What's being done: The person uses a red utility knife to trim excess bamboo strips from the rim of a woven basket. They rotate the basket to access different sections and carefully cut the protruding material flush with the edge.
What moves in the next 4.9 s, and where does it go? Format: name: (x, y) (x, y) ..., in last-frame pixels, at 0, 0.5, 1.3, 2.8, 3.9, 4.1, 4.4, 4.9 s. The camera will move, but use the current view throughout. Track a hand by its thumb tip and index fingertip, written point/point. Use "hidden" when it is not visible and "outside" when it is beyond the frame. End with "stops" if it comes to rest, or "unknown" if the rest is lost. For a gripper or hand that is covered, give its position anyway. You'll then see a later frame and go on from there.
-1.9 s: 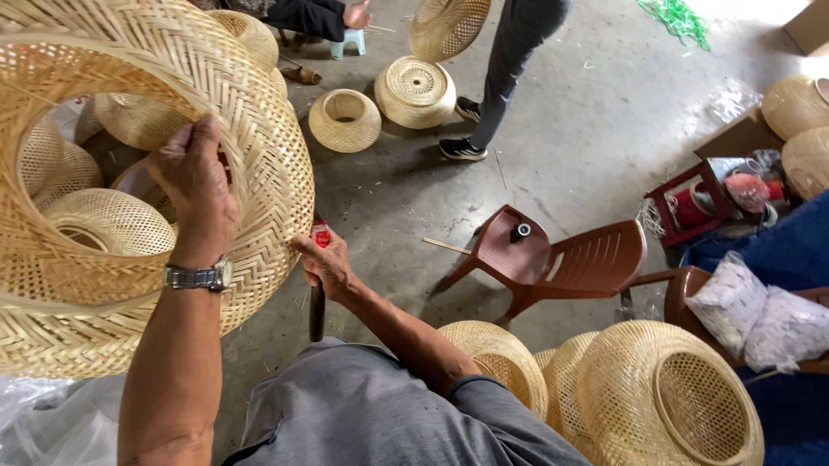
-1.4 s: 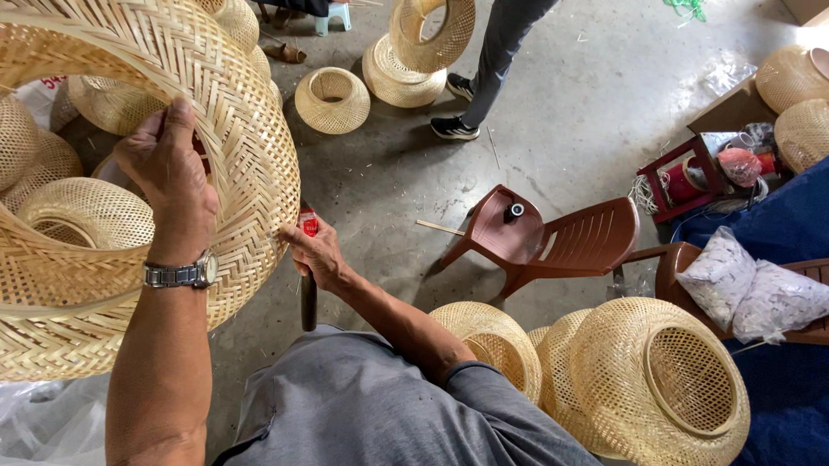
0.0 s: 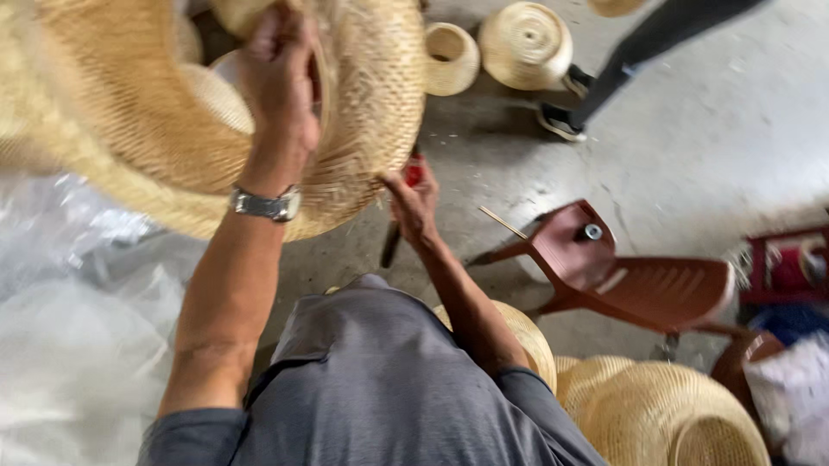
large woven bamboo basket: (220, 84) (230, 116) (293, 135) (187, 172) (109, 215) (104, 215) (91, 203) (76, 222)
red utility knife with long brown handle: (404, 201) (426, 212) (392, 168) (411, 136) (354, 153) (355, 157) (366, 173) (338, 203)
left hand: (301, 18)/(308, 25) (269, 64)/(278, 55) (303, 103)/(313, 90) (227, 85)/(230, 89) (202, 164)/(123, 135) (221, 172)/(116, 147) (217, 177)/(110, 158) (222, 197)/(102, 199)
right hand: (383, 174)/(394, 149) (402, 186)/(413, 150) (351, 149)/(367, 131) (379, 111)/(379, 78) (320, 135)/(316, 103) (330, 126)/(319, 99) (348, 159)/(345, 126) (304, 219)/(292, 160)

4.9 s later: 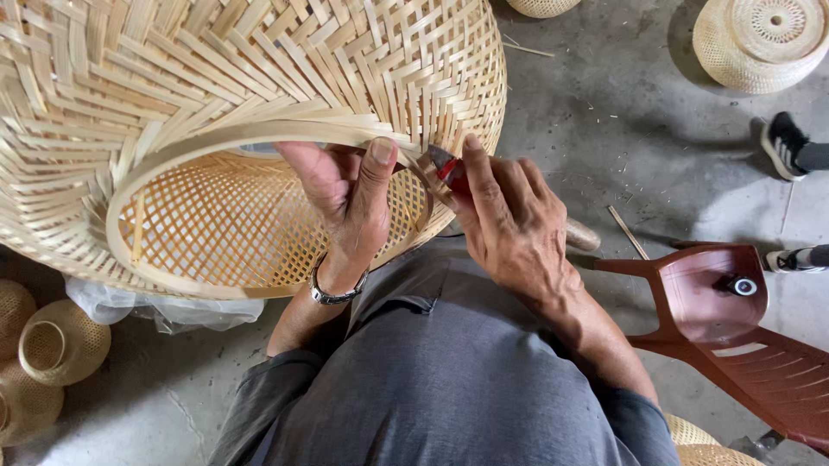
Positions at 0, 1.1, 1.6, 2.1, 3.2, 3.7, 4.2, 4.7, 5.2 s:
large woven bamboo basket: (246, 123) (244, 124) (246, 121) (244, 123) (234, 125) (268, 111) (337, 92) (373, 99) (373, 99)
red utility knife with long brown handle: (499, 197) (499, 180) (491, 192) (486, 193) (480, 195) (488, 203) (510, 194) (561, 218) hidden
left hand: (383, 144)/(271, 104) (377, 152)/(283, 91) (372, 133)/(281, 72) (375, 134)/(276, 70) (374, 130)/(274, 73) (389, 144)/(345, 74) (439, 131)/(381, 52) (448, 145)/(422, 63) (475, 167)/(490, 142)
right hand: (449, 195)/(475, 135) (434, 184)/(440, 126) (443, 176)/(446, 144) (438, 174)/(435, 128) (433, 182)/(434, 129) (446, 188)/(431, 135) (476, 185)/(483, 133) (512, 201)/(567, 139) (568, 226)/(590, 179)

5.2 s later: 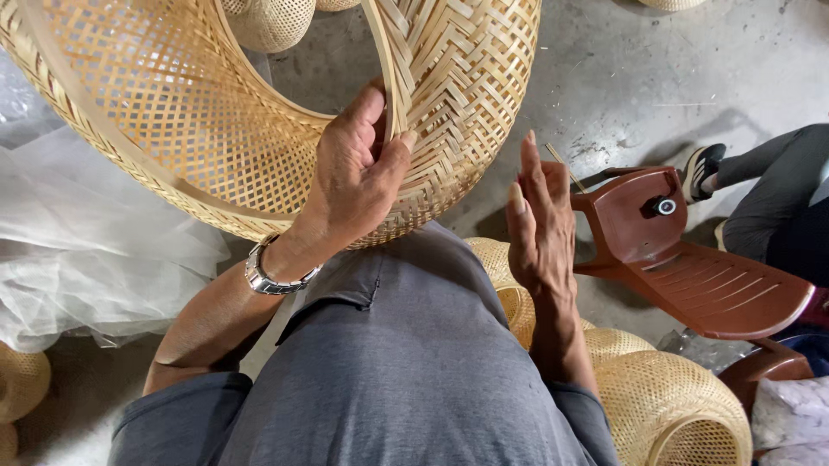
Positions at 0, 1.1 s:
left hand: (406, 137)/(418, 108) (396, 165)/(423, 127)
right hand: (512, 188)/(530, 137) (459, 168)/(449, 129)

